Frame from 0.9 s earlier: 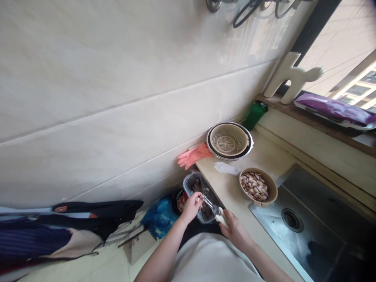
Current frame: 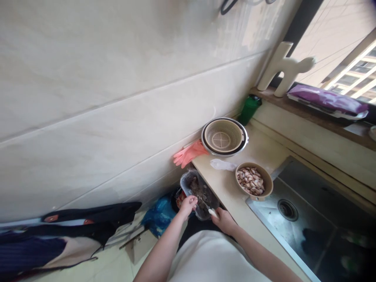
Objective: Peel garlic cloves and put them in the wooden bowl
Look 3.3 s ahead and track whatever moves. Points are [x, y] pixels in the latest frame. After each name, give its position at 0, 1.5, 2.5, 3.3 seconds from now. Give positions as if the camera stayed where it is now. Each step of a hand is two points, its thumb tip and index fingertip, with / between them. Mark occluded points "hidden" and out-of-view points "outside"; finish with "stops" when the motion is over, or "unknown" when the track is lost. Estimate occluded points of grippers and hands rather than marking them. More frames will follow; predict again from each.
white-handled kitchen shears: [210, 210] [247, 210] stops
garlic clove: [194, 202] [212, 190] [205, 195] [203, 194]
left hand: [201, 198]/[198, 200] [213, 190]/[216, 183] [205, 193]/[205, 197] [202, 188]/[202, 194]
right hand: [213, 216]/[215, 217] [213, 194]/[213, 195] [205, 197]/[206, 200] [203, 194]/[207, 198]

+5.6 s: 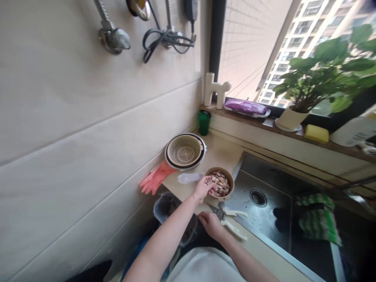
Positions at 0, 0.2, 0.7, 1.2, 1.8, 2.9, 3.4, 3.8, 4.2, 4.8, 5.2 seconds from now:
white mesh garlic bag: [190, 178] [190, 178] [190, 178] [190, 178] [190, 178] [190, 178] [188, 175] [177, 211] [174, 209] [172, 225] [173, 227]
whole garlic bulb: [183, 179] [183, 179] [183, 179] [183, 179] [183, 179] [183, 179] [183, 174] [189, 208] [180, 216] [172, 232] [171, 230]
small garlic clove: hidden [208, 214] [192, 209] [174, 225] [172, 221] [216, 182] hidden hidden hidden hidden hidden
left hand: [214, 183]/[212, 181] [216, 179]/[217, 177] [193, 205]/[194, 200] [175, 218]/[176, 222] [171, 217]/[173, 219] [183, 208]/[180, 200] [189, 176]/[190, 178] [172, 210]/[176, 208] [178, 211]/[179, 210] [173, 220]/[176, 223] [172, 217]/[176, 217]

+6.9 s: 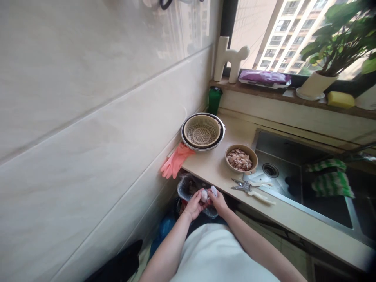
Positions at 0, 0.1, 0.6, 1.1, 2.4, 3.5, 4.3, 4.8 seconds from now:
white mesh garlic bag: [210, 193] [209, 194] [209, 192] [213, 190] [207, 193] [204, 195] [202, 194] [202, 190]
whole garlic bulb: [204, 195] [205, 194] [205, 194] [204, 194] [200, 195] [200, 193] [198, 192] [196, 188]

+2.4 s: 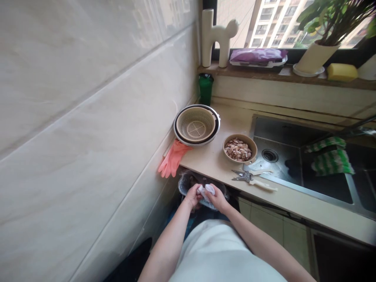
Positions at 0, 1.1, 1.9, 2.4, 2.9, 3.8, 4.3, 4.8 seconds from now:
white-handled kitchen shears: [248, 177] [248, 177] [248, 177] [248, 177] [247, 176] [220, 188] [235, 169] [237, 171]
white mesh garlic bag: [207, 190] [205, 194] [202, 193] [202, 189] [218, 200] [212, 197] [207, 212] [207, 212]
whole garlic bulb: [201, 190] [201, 189] [199, 188] [197, 184] [200, 188] [195, 186] [198, 187] [199, 190]
left hand: [201, 184]/[202, 185] [206, 193]/[203, 183] [204, 195]/[200, 183] [201, 186]/[197, 180] [204, 191]/[199, 184] [200, 187]/[194, 183] [202, 191]/[197, 180] [206, 192]/[201, 183]
right hand: [206, 190]/[207, 191] [205, 185]/[205, 190] [205, 186]/[205, 191] [206, 191]/[204, 190] [248, 159]/[244, 163] [230, 196]/[228, 184] [229, 182]/[230, 171] [200, 185]/[196, 184]

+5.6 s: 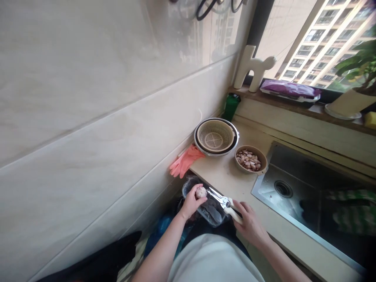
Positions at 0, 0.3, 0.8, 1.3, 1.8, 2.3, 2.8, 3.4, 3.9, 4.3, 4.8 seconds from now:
white-handled kitchen shears: [226, 204] [223, 207] [220, 211] [217, 212] [242, 189] stops
whole garlic bulb: [201, 193] [201, 196] [200, 198] [198, 198] [200, 198] [201, 199] [205, 201] [202, 200] [200, 198] [205, 197] [208, 199]
left hand: [206, 199]/[203, 185] [206, 203]/[204, 189] [204, 204]/[202, 192] [203, 203]/[200, 192] [203, 203]/[200, 191] [207, 205]/[203, 195] [209, 207]/[208, 197] [205, 205]/[205, 193] [204, 203]/[203, 194] [205, 201]/[204, 192] [204, 200]/[206, 201]
right hand: [238, 219]/[232, 201] [236, 221]/[228, 203] [231, 226]/[224, 208] [225, 224]/[219, 211] [244, 201]/[249, 189] [206, 199]/[204, 199] [211, 197]/[209, 200] [207, 198]/[204, 197] [206, 200]/[203, 197] [205, 201]/[205, 197] [207, 203]/[209, 199]

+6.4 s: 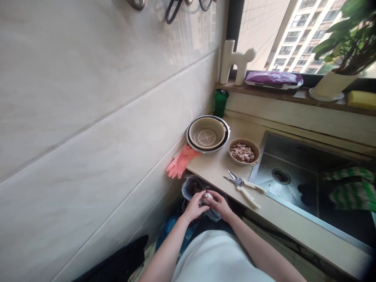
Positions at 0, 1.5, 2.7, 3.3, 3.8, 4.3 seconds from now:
left hand: [206, 205]/[206, 191] [206, 205]/[207, 192] [207, 202]/[203, 192] [209, 200]/[206, 190] [203, 192]/[203, 189] [201, 194]/[203, 193]

